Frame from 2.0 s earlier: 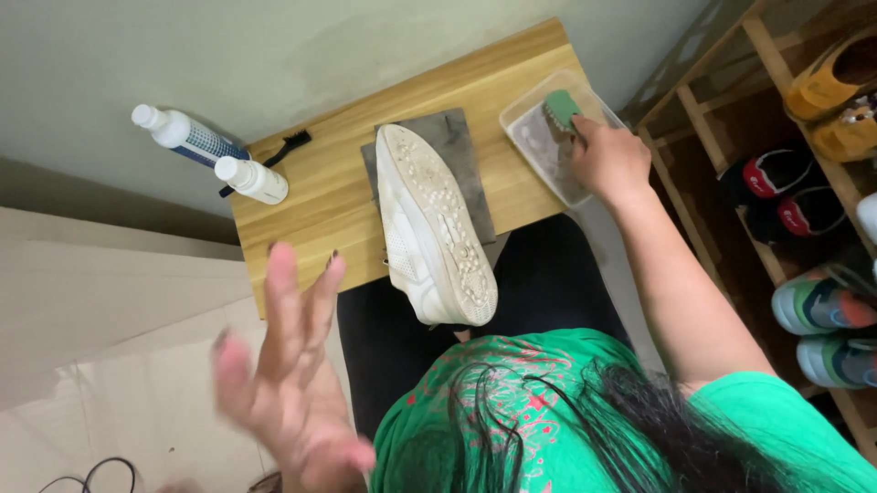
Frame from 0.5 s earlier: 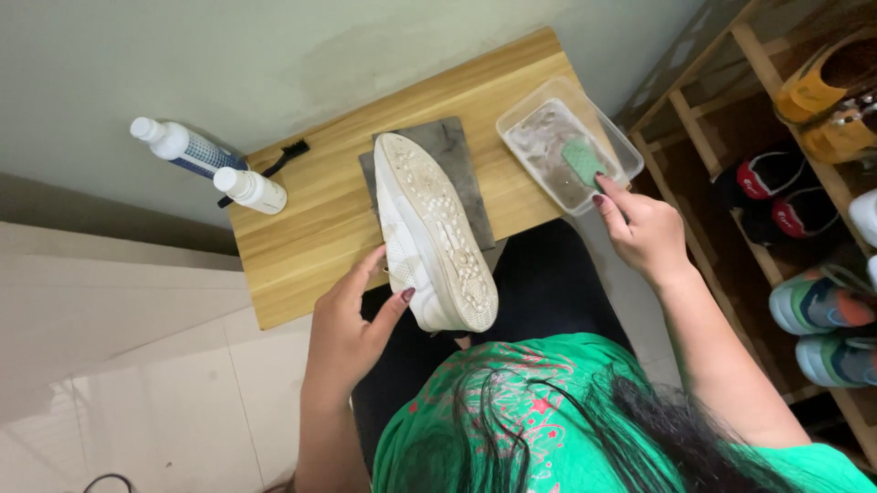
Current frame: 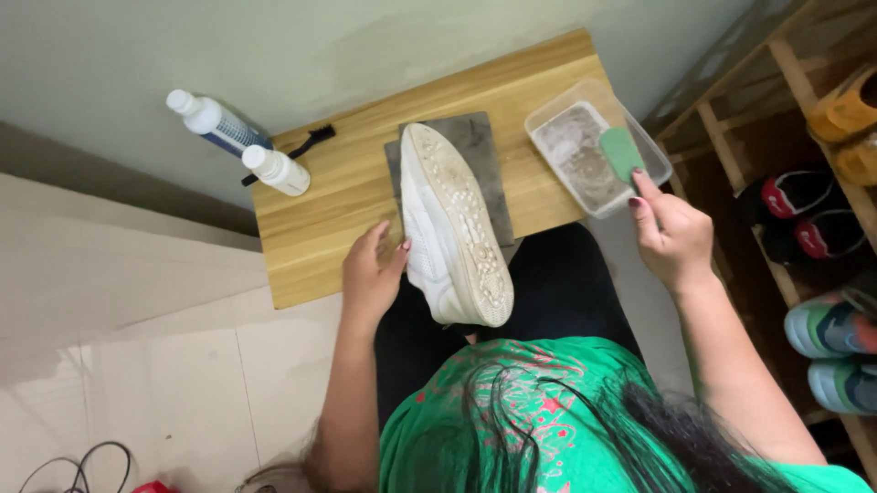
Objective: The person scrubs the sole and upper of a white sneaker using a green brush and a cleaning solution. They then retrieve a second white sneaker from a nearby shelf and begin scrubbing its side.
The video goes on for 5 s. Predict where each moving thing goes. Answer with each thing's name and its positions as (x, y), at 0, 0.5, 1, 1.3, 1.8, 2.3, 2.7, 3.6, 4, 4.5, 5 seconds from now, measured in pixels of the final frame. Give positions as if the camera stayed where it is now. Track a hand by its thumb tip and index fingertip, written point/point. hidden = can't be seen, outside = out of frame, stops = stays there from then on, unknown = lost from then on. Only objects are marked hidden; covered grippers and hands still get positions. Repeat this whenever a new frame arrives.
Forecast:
white sneaker: (454, 226) (451, 224) (444, 221) (431, 217) (439, 214) (436, 210) (432, 215) (428, 206) (433, 202) (433, 202) (441, 203)
green scrub brush: (623, 157) (629, 160) (625, 166) (626, 164) (628, 162) (626, 169) (471, 126) (447, 165) (435, 128) (429, 128) (429, 123)
left hand: (408, 246)/(387, 222) (404, 215)/(386, 194) (419, 203)/(401, 168) (400, 201)/(393, 170) (406, 207)/(392, 174) (415, 215)/(416, 180) (416, 216)/(419, 174) (417, 213)/(420, 168) (419, 211)/(421, 168) (408, 210)/(409, 169) (419, 209)/(422, 168)
right hand: (634, 201)/(634, 176) (644, 202)/(640, 179) (637, 202)/(635, 179) (635, 204)/(637, 180) (634, 203)/(639, 177) (633, 208)/(637, 183) (495, 152)/(487, 126) (467, 191)/(452, 166) (451, 159)/(436, 134) (447, 145)/(436, 131) (450, 140)/(434, 136)

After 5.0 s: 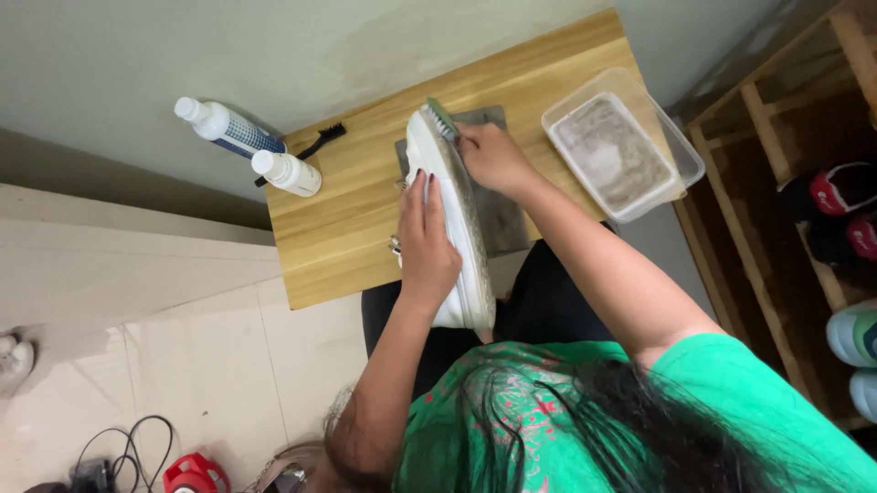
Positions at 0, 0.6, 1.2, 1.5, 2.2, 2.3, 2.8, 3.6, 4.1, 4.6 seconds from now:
green scrub brush: (444, 123) (479, 191) (451, 146) (456, 139) (437, 128) (457, 151) (442, 141) (429, 139) (430, 130) (457, 151)
left hand: (432, 220)/(435, 177) (427, 222)/(427, 180) (427, 223)/(426, 181) (429, 228)/(431, 182) (430, 228)/(429, 181) (427, 229)/(426, 182) stops
right hand: (466, 142)/(449, 136) (500, 216)/(486, 197) (466, 165)/(447, 150) (475, 143)/(459, 140) (465, 143)/(449, 146) (477, 154)/(463, 148) (464, 164)/(452, 156) (450, 164)/(434, 153) (460, 155)/(443, 149) (476, 175)/(463, 164)

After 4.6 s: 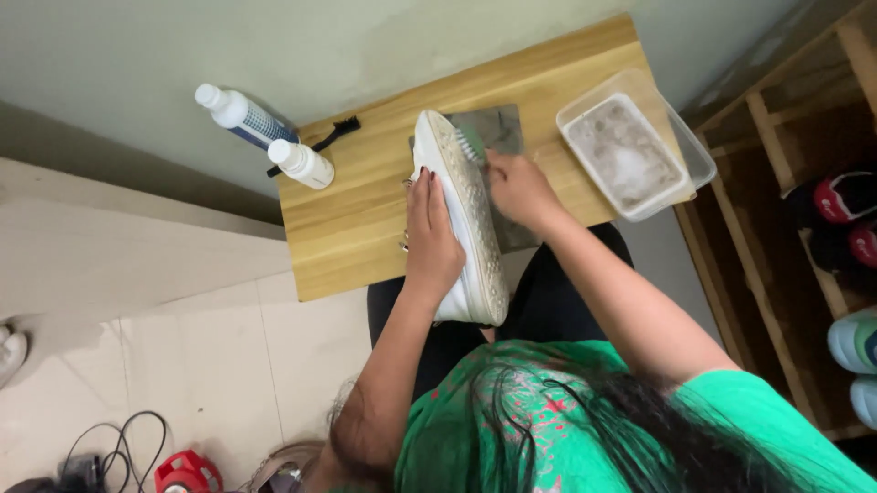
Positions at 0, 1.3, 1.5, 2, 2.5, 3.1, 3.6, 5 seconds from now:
green scrub brush: (473, 148) (456, 151) (485, 166) (461, 138) (449, 148) (452, 137) (444, 132) (465, 149)
right hand: (491, 171)/(477, 161) (484, 186)/(467, 169) (507, 186)/(497, 169) (489, 149)/(472, 150) (479, 181)/(462, 160) (483, 177)/(469, 159) (478, 155)/(462, 142) (481, 171)/(466, 156)

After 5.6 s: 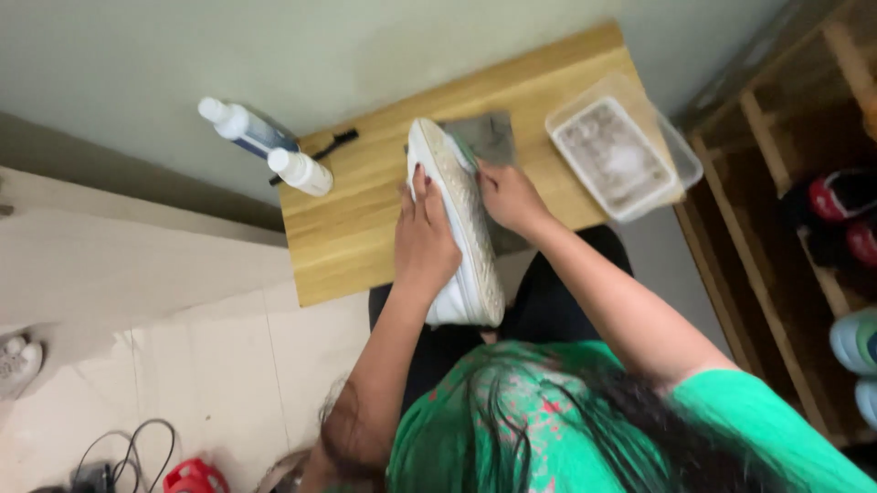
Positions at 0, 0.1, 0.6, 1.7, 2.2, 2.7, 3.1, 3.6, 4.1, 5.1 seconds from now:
green scrub brush: (465, 153) (444, 146) (471, 156) (466, 160) (464, 156) (446, 140) (450, 127) (457, 144) (444, 126) (452, 131)
right hand: (479, 175)/(465, 165) (472, 173)/(454, 158) (486, 175)/(475, 162) (482, 189)/(470, 172) (479, 183)/(466, 167) (461, 157)/(448, 153) (474, 145)/(461, 155) (473, 150)/(459, 145) (468, 148)/(454, 151) (474, 156)/(458, 147)

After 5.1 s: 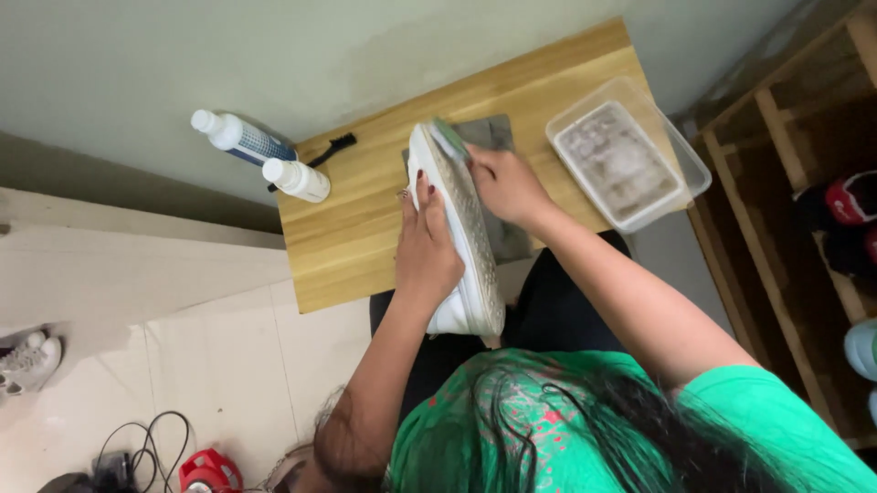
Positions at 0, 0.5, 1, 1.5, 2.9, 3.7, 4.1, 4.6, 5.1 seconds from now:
green scrub brush: (451, 142) (440, 139) (439, 146) (459, 153) (466, 159) (470, 175) (447, 171) (457, 178) (472, 193)
right hand: (473, 168)/(457, 158) (465, 169)/(452, 169) (468, 182)/(452, 168) (480, 179)/(465, 174) (481, 181)/(467, 173) (480, 194)/(467, 177) (470, 203)/(459, 188) (483, 211)/(472, 194) (492, 229)/(483, 211)

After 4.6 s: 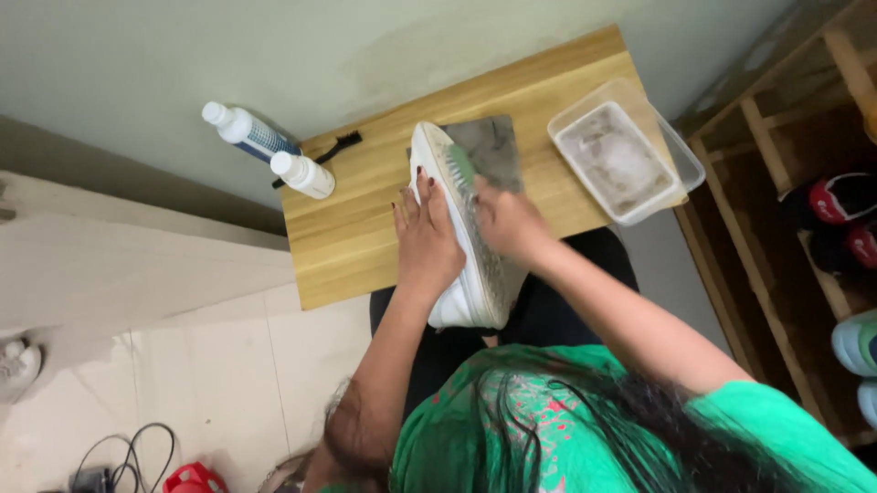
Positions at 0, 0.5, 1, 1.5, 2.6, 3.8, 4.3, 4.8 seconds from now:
white sneaker: (462, 227) (462, 226) (459, 226) (452, 228) (404, 229) (422, 208) stops
green scrub brush: (460, 171) (475, 186) (474, 198) (503, 210) (633, 199) (627, 179) (645, 193) (649, 183)
left hand: (443, 234)/(433, 185) (441, 232)/(434, 184) (435, 233)/(429, 185) (410, 274)/(414, 251) (362, 268)/(353, 241) (362, 239)/(357, 232) (360, 239)/(355, 231) (349, 244)/(348, 236)
right hand: (486, 202)/(475, 188) (495, 221)/(484, 204) (496, 235)/(485, 222) (523, 235)/(515, 215) (645, 236)/(651, 206) (652, 200)/(646, 182) (667, 233)/(662, 201) (663, 231)/(659, 201)

